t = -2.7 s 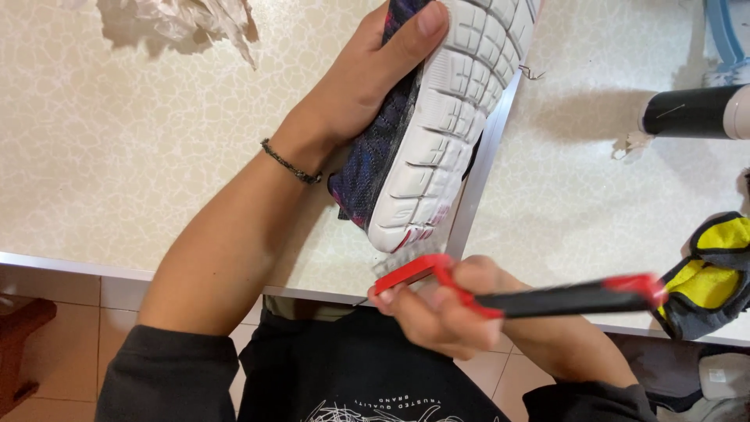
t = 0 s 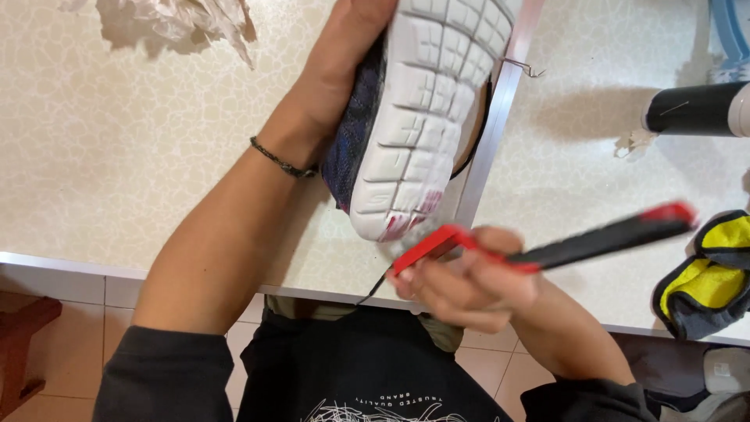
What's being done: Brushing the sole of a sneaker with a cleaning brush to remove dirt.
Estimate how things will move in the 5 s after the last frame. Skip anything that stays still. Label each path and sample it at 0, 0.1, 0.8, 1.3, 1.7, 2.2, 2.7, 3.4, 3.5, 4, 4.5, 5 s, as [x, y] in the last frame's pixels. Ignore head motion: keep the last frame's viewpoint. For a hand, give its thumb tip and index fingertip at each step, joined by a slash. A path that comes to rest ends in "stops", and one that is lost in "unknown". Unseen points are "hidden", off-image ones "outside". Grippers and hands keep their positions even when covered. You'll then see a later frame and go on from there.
dark knit sneaker with white sole: [420, 88] [409, 78] [418, 90] [415, 83] [417, 88] [418, 91] [430, 93] [435, 96] [434, 95] [438, 103] [436, 107] [428, 104]
red and black cleaning brush: [533, 258] [556, 230] [512, 241] [565, 202] [519, 229] [527, 231] [559, 199] [556, 202] [490, 259] [521, 211] [481, 270] [522, 257]
left hand: outside outside [403, 7]/outside outside/[409, 17] [400, 2]/[409, 16] [400, 3]/outside [428, 17]/[442, 16] [444, 31]/[458, 13] [438, 31]/[454, 17] [457, 60]/[465, 38] [467, 70]/[475, 39] [461, 60]/[472, 24]
right hand: [444, 252]/[405, 282] [415, 249]/[423, 256] [395, 279]/[419, 279] [414, 249]/[436, 250] [410, 256]/[412, 261] [401, 265]/[407, 262] [415, 246]/[431, 239] [409, 251]/[425, 245] [386, 286]/[390, 278] [397, 274]/[406, 262] [401, 267]/[406, 273] [411, 249]/[410, 260]

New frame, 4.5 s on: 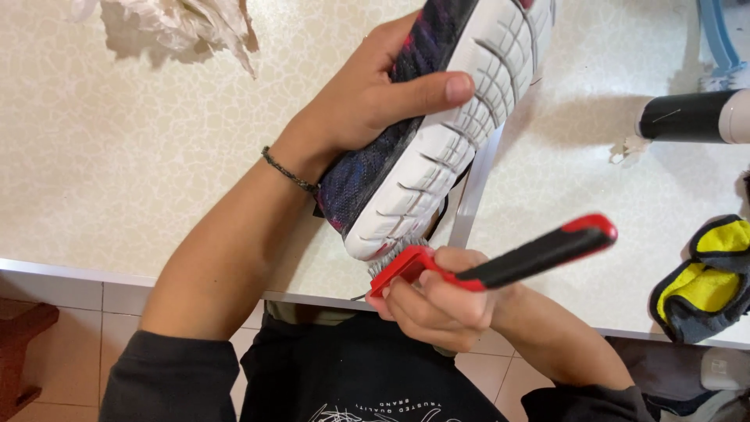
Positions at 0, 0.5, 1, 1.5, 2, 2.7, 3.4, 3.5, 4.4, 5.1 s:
dark knit sneaker with white sole: [439, 117] [431, 114] [437, 115] [440, 121] [442, 128] [445, 131] [451, 133] [451, 132] [444, 135] [444, 128]
red and black cleaning brush: [483, 275] [524, 262] [540, 248] [506, 234] [564, 198] [485, 256] [616, 156] [623, 151] [515, 228] [493, 253]
left hand: [469, 82]/[477, 51] [464, 73]/[474, 37] [467, 74]/[475, 43] [470, 87]/[489, 46] [477, 98]/[485, 65] [477, 111]/[482, 81] [485, 131]/[477, 105] [485, 133]/[481, 106] [478, 122]/[485, 92] [467, 98]/[479, 70]
right hand: [403, 272]/[409, 278] [414, 255]/[413, 266] [419, 253]/[418, 266] [399, 277]/[411, 268] [416, 240]/[445, 245] [392, 281]/[402, 279] [463, 202]/[493, 206] [471, 197]/[503, 198] [398, 269]/[422, 269] [390, 280]/[410, 278]

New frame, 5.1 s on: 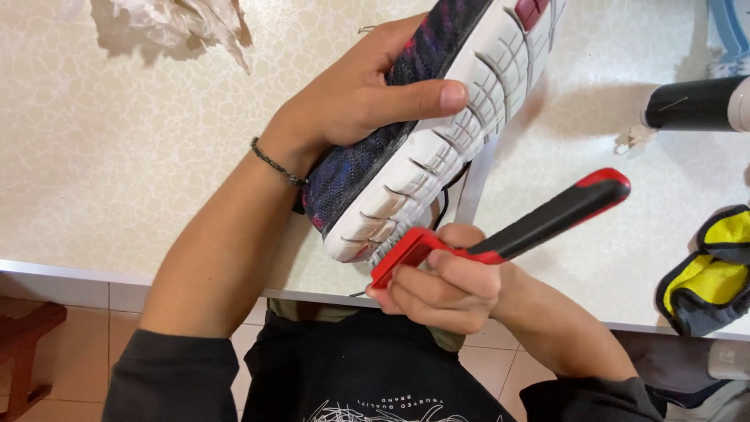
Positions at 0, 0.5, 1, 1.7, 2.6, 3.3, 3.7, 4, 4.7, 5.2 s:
dark knit sneaker with white sole: [439, 121] [434, 122] [435, 124] [442, 122] [425, 108] [427, 104] [427, 105] [421, 98] stops
red and black cleaning brush: [492, 249] [500, 242] [489, 251] [581, 179] [506, 241] [538, 195] [554, 194] [514, 232] [478, 257] [489, 223]
left hand: [462, 89]/[474, 61] [461, 97]/[485, 62] [467, 99]/[476, 75] [470, 94]/[490, 62] [446, 51]/[449, 47] [437, 30]/[445, 36] [443, 34]/[455, 26] [435, 24]/[450, 12] [432, 24]/[443, 15] [438, 23]/[437, 27]
right hand: [388, 277]/[408, 275] [379, 275]/[405, 272] [373, 285]/[381, 276] [423, 227]/[452, 220] [389, 277]/[388, 271] [397, 264]/[421, 248] [407, 240]/[435, 233] [383, 264]/[397, 273] [380, 289]/[388, 280] [384, 304]/[393, 283]

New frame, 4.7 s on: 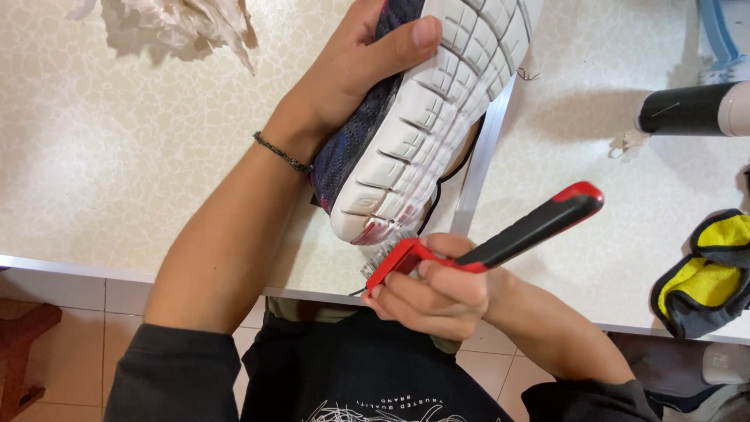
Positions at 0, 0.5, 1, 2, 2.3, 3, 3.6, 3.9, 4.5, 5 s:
dark knit sneaker with white sole: [424, 100] [425, 99] [425, 97] [426, 101] [430, 100] [435, 109] stops
red and black cleaning brush: [478, 258] [490, 223] [503, 217] [493, 266] [474, 269] [507, 229] [552, 230] [526, 219] [488, 252] [480, 285]
left hand: [439, 29]/[449, 20] [444, 28]/[443, 32] [437, 21]/[438, 26] [439, 30]/[445, 39] [448, 30]/[451, 33] [470, 66]/[475, 51] [466, 61]/[473, 43] [469, 75]/[477, 57] [468, 69]/[480, 45] [472, 68]/[479, 48]
right hand: [382, 287]/[389, 279] [386, 301]/[395, 280] [397, 295]/[410, 276] [382, 269]/[389, 275] [382, 276]/[383, 278] [381, 269]/[405, 272] [410, 241]/[405, 261] [395, 262]/[410, 258] [375, 295]/[390, 280] [368, 280]/[393, 286]

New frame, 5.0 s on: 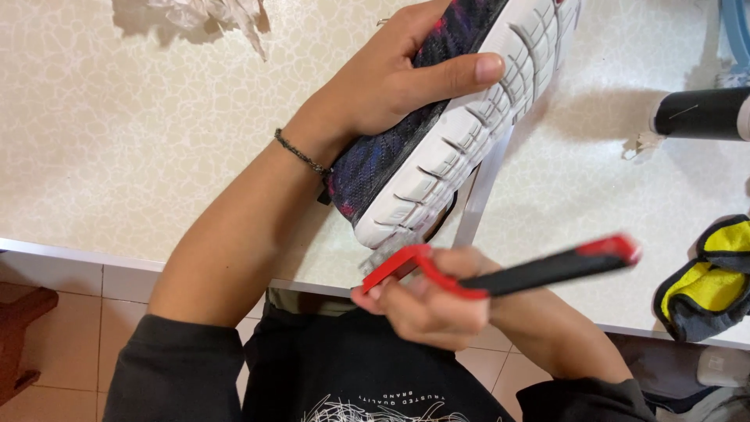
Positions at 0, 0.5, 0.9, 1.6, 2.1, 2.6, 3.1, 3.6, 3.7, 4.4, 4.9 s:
dark knit sneaker with white sole: [455, 108] [456, 105] [453, 103] [451, 101] [447, 97] [446, 102] [444, 95] [443, 99] [442, 103] [439, 93] [440, 79]
red and black cleaning brush: [486, 285] [563, 193] [563, 207] [543, 217] [547, 223] [459, 318] [501, 311] [502, 319] [444, 332] [478, 326] [498, 323]
left hand: [496, 63]/[501, 43] [493, 65]/[503, 41] [487, 51]/[474, 51] [482, 42]/[484, 30] [481, 33]/[487, 14] [484, 40]/[491, 17] [477, 29]/[465, 39] [478, 35]/[467, 43] [480, 40]/[469, 43] [471, 25]/[456, 35] outside/[431, 19]
right hand: [372, 278]/[398, 285] [402, 238]/[437, 251] [401, 244]/[434, 254] [400, 253]/[425, 255] [401, 248]/[418, 261] [370, 256]/[405, 277] [382, 258]/[385, 273] [354, 269]/[380, 278] [343, 280]/[371, 283] [358, 268]/[382, 282] [368, 256]/[386, 278]

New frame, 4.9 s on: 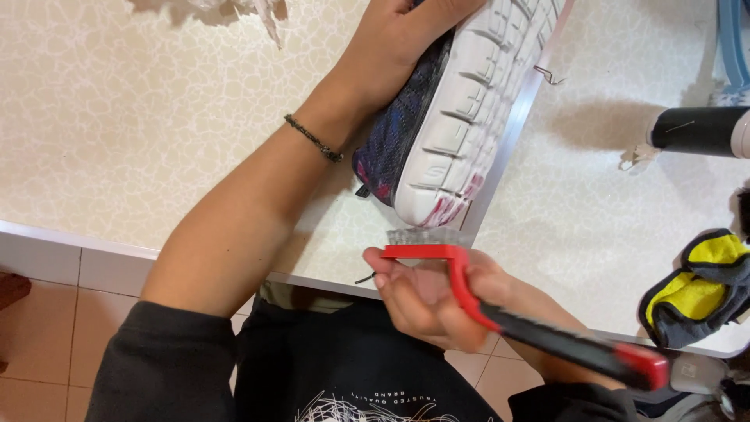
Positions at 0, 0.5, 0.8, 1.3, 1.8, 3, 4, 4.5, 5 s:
dark knit sneaker with white sole: [459, 76] [453, 83] [454, 87] [473, 108] [478, 119] [476, 119] [476, 114] [467, 106] [476, 119]
red and black cleaning brush: [504, 321] [579, 240] [535, 275] [574, 196] [614, 181] [562, 209] [609, 181] [605, 184] [656, 162]
left hand: outside/[453, 16] outside/[441, 14] outside/[453, 13] [513, 50]/[523, 20] [520, 88]/[529, 73] [519, 94]/[530, 76] [508, 70]/[523, 49] [503, 46]/[500, 47] [510, 85]/[527, 74]
right hand: [374, 252]/[393, 274] [441, 247]/[454, 266] [389, 270]/[419, 276] [463, 213]/[474, 210] [445, 216]/[482, 213] [422, 244]/[442, 245] [459, 208]/[487, 210] [466, 220]/[483, 220] [493, 185]/[521, 186]

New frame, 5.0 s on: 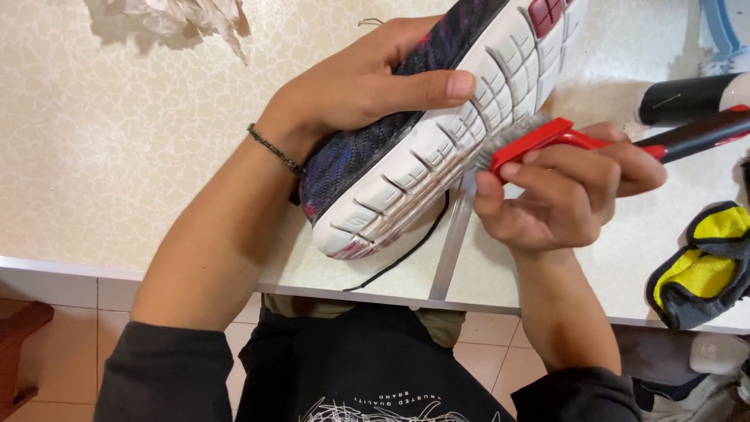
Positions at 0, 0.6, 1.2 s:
left hand: [472, 85]/[494, 70] [479, 104]/[485, 90] [483, 114]/[488, 101]
right hand: [472, 184]/[500, 183] [488, 174]/[514, 173] [472, 188]/[498, 191]

